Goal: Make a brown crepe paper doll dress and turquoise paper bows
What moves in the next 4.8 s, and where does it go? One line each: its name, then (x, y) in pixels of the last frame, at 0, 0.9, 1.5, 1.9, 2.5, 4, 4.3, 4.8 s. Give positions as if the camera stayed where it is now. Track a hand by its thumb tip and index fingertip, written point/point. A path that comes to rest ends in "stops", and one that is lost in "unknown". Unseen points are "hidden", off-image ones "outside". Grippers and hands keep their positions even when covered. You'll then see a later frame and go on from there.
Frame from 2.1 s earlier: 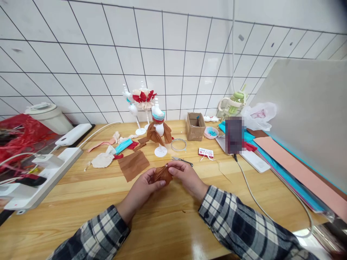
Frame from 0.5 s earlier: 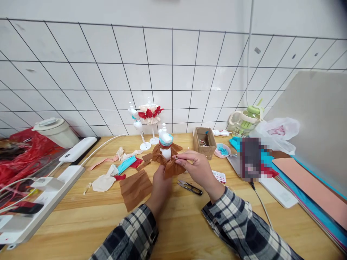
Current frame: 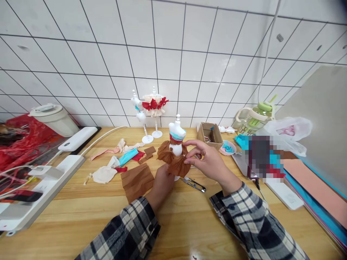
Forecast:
pleated brown crepe paper skirt piece: (178, 167) (182, 164) (182, 163) (182, 164) (185, 170) (188, 158) (194, 169) hidden
small white mannequin with brown paper dress: (176, 149) (179, 148) (179, 148) (179, 148) hidden (184, 152) (195, 160) (196, 155)
right hand: (184, 160)/(184, 148) (189, 154)/(190, 155) (186, 153)/(187, 153) (186, 153)/(187, 152) (187, 153)/(191, 146) (204, 151)/(198, 148) (199, 155)/(200, 155) (186, 172)/(188, 168)

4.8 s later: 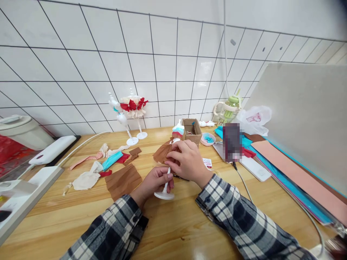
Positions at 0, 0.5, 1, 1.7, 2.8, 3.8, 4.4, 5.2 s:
small white mannequin with brown paper dress: (173, 145) (165, 144) (145, 145) (153, 155) (151, 149) stops
large brown crepe paper sheet: (124, 181) (124, 181) (124, 181) (124, 181) (134, 181) (171, 212) (171, 201) (163, 231)
left hand: (173, 176)/(172, 182) (168, 166)/(172, 172) (159, 161)/(162, 163) (151, 166)/(152, 169) (133, 178)/(131, 176) (162, 191)/(164, 177) (161, 180)/(161, 171) (166, 227)/(173, 214)
right hand: (167, 162)/(169, 159) (177, 164)/(169, 156) (184, 172)/(178, 165) (180, 174)/(178, 174) (179, 176)/(177, 173) (182, 191)/(179, 189) (183, 175)/(183, 174) (179, 183)/(181, 180)

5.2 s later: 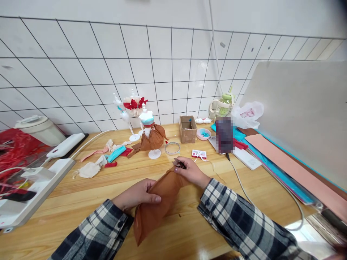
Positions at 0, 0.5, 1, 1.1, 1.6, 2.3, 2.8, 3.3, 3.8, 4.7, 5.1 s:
black thread snips: (179, 163) (173, 175) (170, 183) (169, 181) (170, 180) (168, 181) (167, 180) (163, 184) (162, 181) stops
large brown crepe paper sheet: (159, 203) (150, 178) (148, 181) (152, 179) (154, 178) (152, 179) (153, 180) (152, 181) (152, 181) (152, 183) (151, 183)
left hand: (162, 200)/(169, 193) (149, 185)/(154, 177) (151, 184)/(155, 180) (152, 186)/(157, 179) (153, 184)/(157, 176) (154, 183)/(156, 171) (154, 184)/(157, 176) (154, 182)/(155, 176) (154, 182)/(155, 173) (154, 183)/(155, 173) (152, 177)/(153, 170)
right hand: (174, 169)/(177, 167) (169, 179)/(167, 179) (167, 173)/(170, 189) (167, 173)/(171, 191) (168, 170)/(171, 188) (167, 173)/(170, 191) (165, 177)/(170, 190) (165, 181)/(170, 192) (164, 178)/(167, 190) stops

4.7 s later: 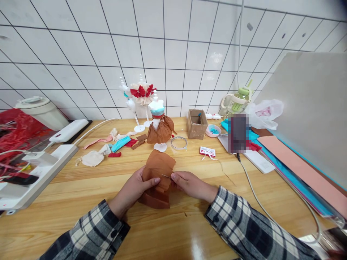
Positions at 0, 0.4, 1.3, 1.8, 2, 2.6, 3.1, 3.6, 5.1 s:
left hand: (161, 179)/(161, 168) (159, 173)/(159, 165) (159, 173)/(156, 161) (160, 176)/(158, 163) (160, 176)/(158, 162) (159, 174)/(156, 161) (157, 173)/(154, 159) (155, 171)/(151, 156) (163, 179)/(160, 161)

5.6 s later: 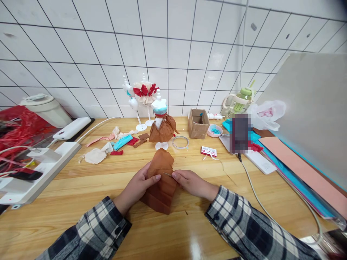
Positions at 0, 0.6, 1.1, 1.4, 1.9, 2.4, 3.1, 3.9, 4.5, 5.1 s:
large brown crepe paper sheet: (161, 183) (162, 187) (163, 187) (162, 184) (164, 189) (165, 187) (167, 190) (168, 199) stops
left hand: (162, 175)/(163, 161) (165, 179)/(167, 163) (164, 176)/(167, 168) (162, 174)/(163, 162) (166, 179)/(168, 168) (164, 175)/(167, 167) (166, 179)/(168, 163) (169, 184)/(171, 166) (170, 186)/(172, 167) (169, 186)/(170, 169)
right hand: (172, 173)/(178, 184) (170, 175)/(177, 185) (172, 174)/(177, 184) (173, 172)/(180, 184) (171, 176)/(178, 185) (172, 173)/(175, 184) (170, 177)/(176, 186) (169, 180)/(173, 187) (169, 180)/(171, 187) (171, 177)/(177, 187)

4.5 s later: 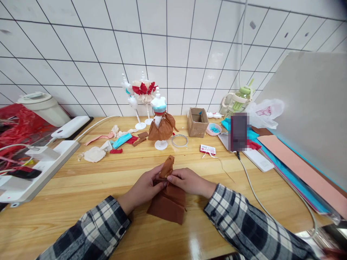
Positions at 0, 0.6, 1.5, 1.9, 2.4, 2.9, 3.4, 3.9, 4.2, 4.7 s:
black thread snips: (165, 178) (168, 175) (166, 175) (183, 165) (174, 177) (177, 172) (184, 159) (179, 158) stops
large brown crepe paper sheet: (168, 196) (166, 195) (168, 196) (140, 198) (120, 165) (125, 144) stops
small brown crepe paper square: hidden hidden hidden hidden (162, 174) (163, 176) (162, 181) (165, 171) (163, 173) (164, 174)
left hand: (169, 183)/(172, 165) (168, 183)/(169, 167) (166, 184)/(168, 164) (151, 187)/(159, 174) (123, 154)/(122, 143) (123, 150)/(117, 143) (150, 180)/(161, 183) (160, 186)/(167, 176) (159, 186)/(160, 184) (159, 189)/(162, 183)
right hand: (168, 178)/(170, 185) (170, 174)/(176, 185) (168, 175)/(174, 185) (176, 171)/(173, 166) (176, 180)/(175, 177) (178, 174)/(173, 170) (187, 162)/(184, 157) (188, 157)/(184, 145) (187, 161)/(186, 155) (189, 156)/(186, 155)

